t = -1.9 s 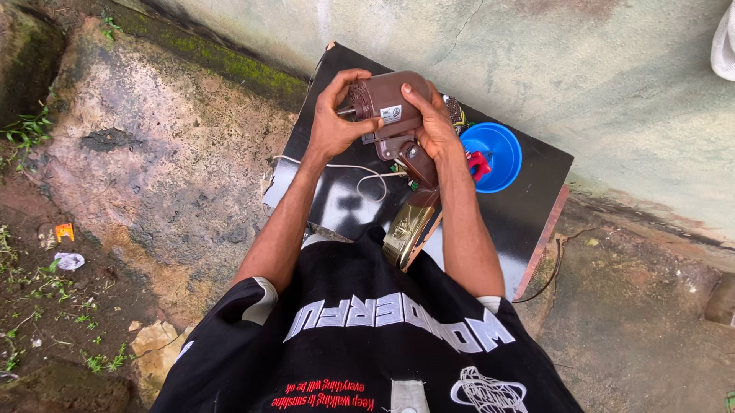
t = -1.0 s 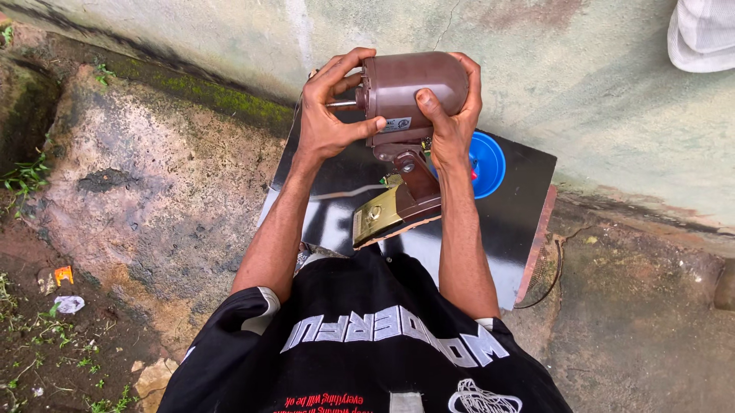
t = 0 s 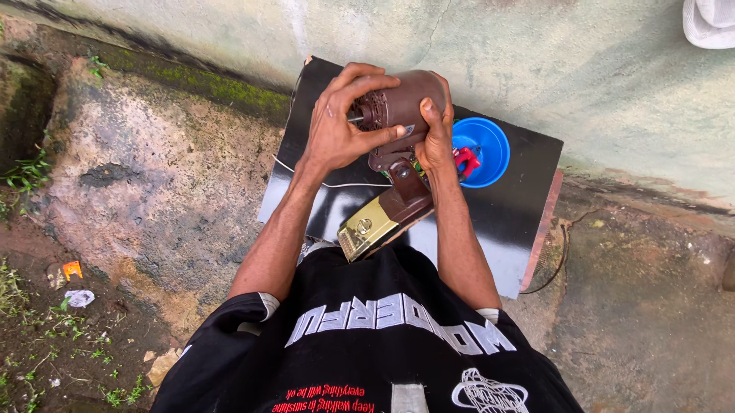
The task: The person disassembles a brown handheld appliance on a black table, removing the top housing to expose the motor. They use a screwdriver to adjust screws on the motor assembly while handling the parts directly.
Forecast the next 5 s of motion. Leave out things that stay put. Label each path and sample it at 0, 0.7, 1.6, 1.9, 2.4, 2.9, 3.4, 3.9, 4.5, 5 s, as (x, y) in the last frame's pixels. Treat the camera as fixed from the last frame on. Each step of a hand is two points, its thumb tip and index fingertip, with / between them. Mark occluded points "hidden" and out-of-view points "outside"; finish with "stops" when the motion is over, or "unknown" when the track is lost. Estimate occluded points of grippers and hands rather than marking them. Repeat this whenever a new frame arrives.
brown fan motor body with gold base: (399, 166) (394, 168) (382, 177) (376, 178) (371, 179) (371, 183) (371, 182) (374, 184) (373, 179) (372, 174)
round brown vented motor cover: (367, 112) (368, 116) (371, 122) (367, 122) (360, 132) (368, 138) (371, 137) (370, 139) (371, 138) (362, 126)
left hand: (401, 134)/(394, 84) (394, 130)/(383, 92) (380, 146)/(383, 103) (371, 143)/(376, 102) (373, 145)/(370, 121) (376, 148)/(375, 129) (378, 152)/(379, 126) (372, 165)/(371, 129) (374, 164)/(378, 125) (372, 149)/(357, 100)
right hand: (426, 101)/(424, 76) (389, 98)/(415, 77) (383, 128)/(390, 106) (374, 124)/(386, 111) (373, 131)/(378, 127) (378, 137)/(383, 135) (372, 137)/(382, 130) (372, 140)/(381, 130) (378, 133)/(380, 125) (377, 156)/(368, 105)

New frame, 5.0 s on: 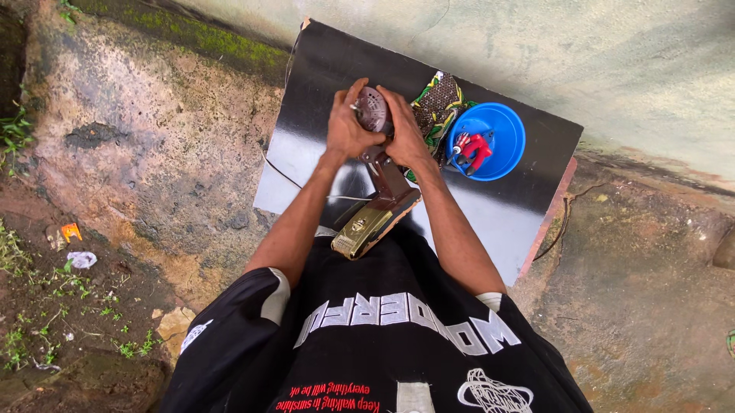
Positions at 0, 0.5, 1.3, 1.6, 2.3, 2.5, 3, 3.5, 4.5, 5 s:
brown fan motor body with gold base: (380, 164) (369, 161) (362, 154) (362, 154) (359, 155) (359, 155) (359, 153) (355, 155) stops
round brown vented motor cover: (370, 110) (340, 115) stops
left hand: (381, 136)/(366, 78) (352, 133)/(341, 82) (345, 112)/(333, 103) (345, 113)/(333, 103) (345, 101)/(334, 103) (345, 100)/(333, 100) (345, 95)/(323, 101) (347, 93)/(327, 99) (346, 88)/(335, 106) (333, 84)/(337, 94)
right hand: (385, 143)/(378, 87) (354, 142)/(360, 90) (348, 132)/(350, 84) (346, 96)/(360, 91) (346, 98)/(350, 93) (352, 93)/(352, 95) (348, 119)/(356, 87) (344, 122)/(358, 82) (348, 127)/(360, 88) (343, 126)/(359, 91)

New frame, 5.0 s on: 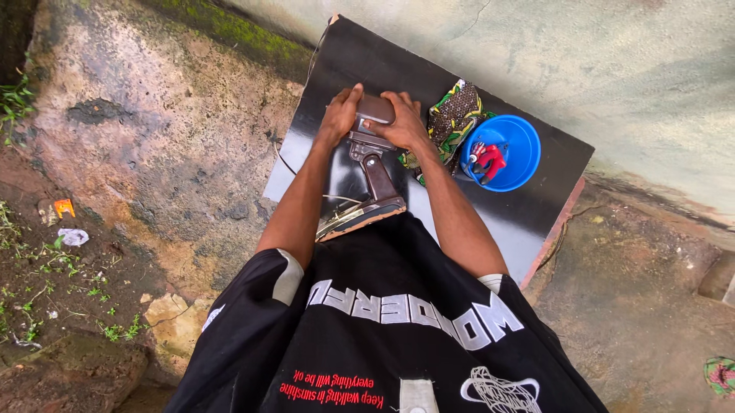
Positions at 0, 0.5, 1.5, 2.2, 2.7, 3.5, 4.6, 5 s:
brown fan motor body with gold base: (370, 163) (377, 165) (384, 173) (387, 171) (388, 170) (387, 163) (382, 166) (381, 165)
round brown vented motor cover: (356, 112) (365, 117) (379, 120) (394, 113) (392, 105) (404, 114) (414, 112) (413, 110)
left hand: (357, 86)/(359, 96) (375, 104)/(332, 81) (391, 122)/(386, 101) (414, 128)/(381, 92) (399, 104)/(379, 87) (378, 104)/(363, 104) (393, 97)/(350, 95) (392, 96)/(352, 91)
right hand: (363, 128)/(382, 95) (374, 145)/(393, 101) (389, 157)/(405, 109) (399, 156)/(398, 94) (382, 137)/(402, 83) (384, 132)/(409, 92) (392, 117)/(417, 85) (395, 113)/(416, 83)

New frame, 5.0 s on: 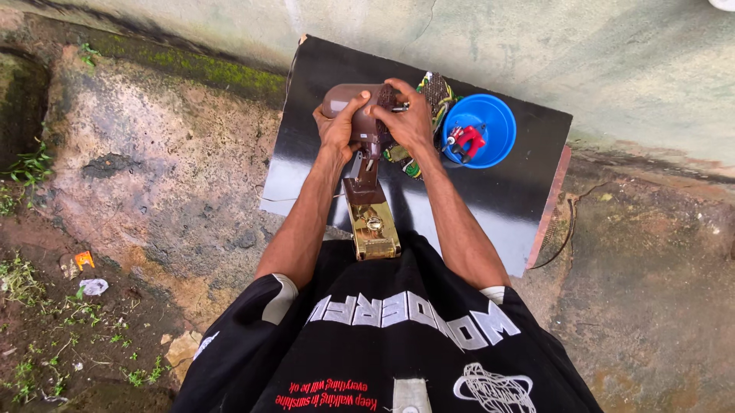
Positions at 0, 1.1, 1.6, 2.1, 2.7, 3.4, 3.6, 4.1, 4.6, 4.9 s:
round brown vented motor cover: (388, 107) (373, 109) (372, 116) (370, 113) (376, 123) stops
left hand: (365, 96)/(332, 101) (387, 129)/(373, 87) (371, 166)/(372, 91) (373, 167)/(374, 95) (376, 165)/(379, 102) (371, 165)/(376, 110) (372, 164)/(377, 105) (371, 167)/(377, 110) (370, 166)/(376, 106) (361, 158)/(379, 101)
right hand: (371, 112)/(388, 81) (364, 121)/(390, 96) (365, 124)/(393, 96) (355, 130)/(381, 88) (362, 106)/(383, 95) (374, 103)/(379, 101) (372, 101)/(379, 99) (368, 103)/(375, 101) (370, 132)/(387, 95) (374, 139)/(386, 96)

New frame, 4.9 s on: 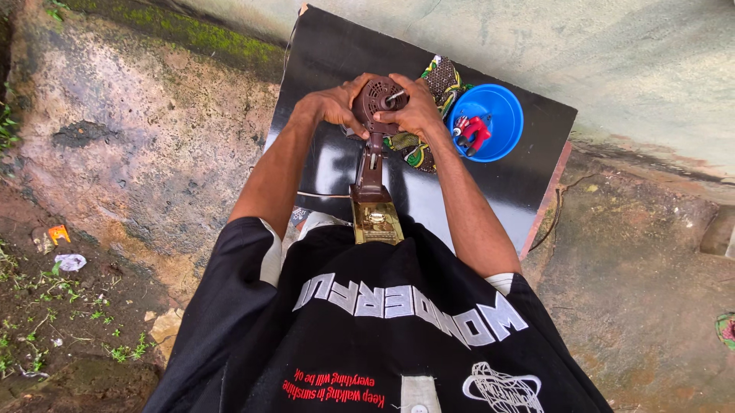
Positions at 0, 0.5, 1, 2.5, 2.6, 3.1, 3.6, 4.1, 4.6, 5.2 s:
left hand: (362, 142)/(382, 81) (363, 143)/(378, 80) (363, 140)/(377, 82) (368, 144)/(376, 78) (369, 143)/(372, 74) (376, 149)/(382, 79) stops
right hand: (376, 121)/(389, 75) (375, 127)/(393, 98) (379, 122)/(402, 96) (390, 111)/(399, 99) (404, 107)/(405, 98) (370, 120)/(407, 85) (374, 127)/(405, 82) (375, 125)/(411, 85) (379, 129)/(402, 97) (378, 129)/(407, 92)

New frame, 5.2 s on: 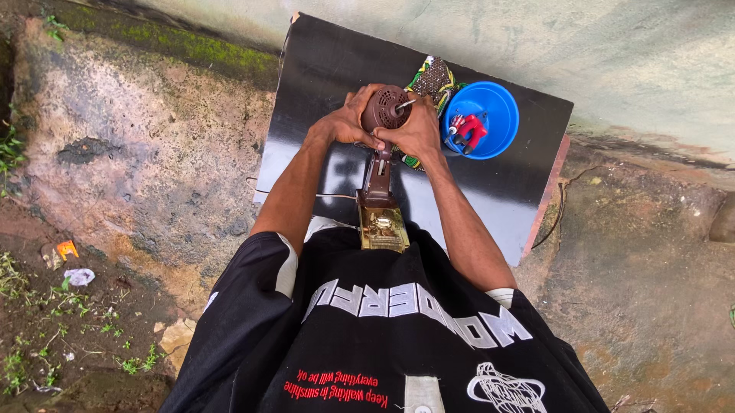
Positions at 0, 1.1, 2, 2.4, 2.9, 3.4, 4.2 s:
left hand: (377, 156)/(387, 92) (380, 147)/(392, 82) (376, 147)/(380, 83) (377, 145)/(381, 84) (380, 146)/(384, 83) (377, 145)/(378, 75) (380, 149)/(389, 85)
right hand: (376, 133)/(403, 95) (382, 133)/(404, 103) (386, 128)/(416, 89) (390, 126)/(412, 93) (381, 122)/(413, 93) (384, 116)/(409, 89) (371, 114)/(404, 73)

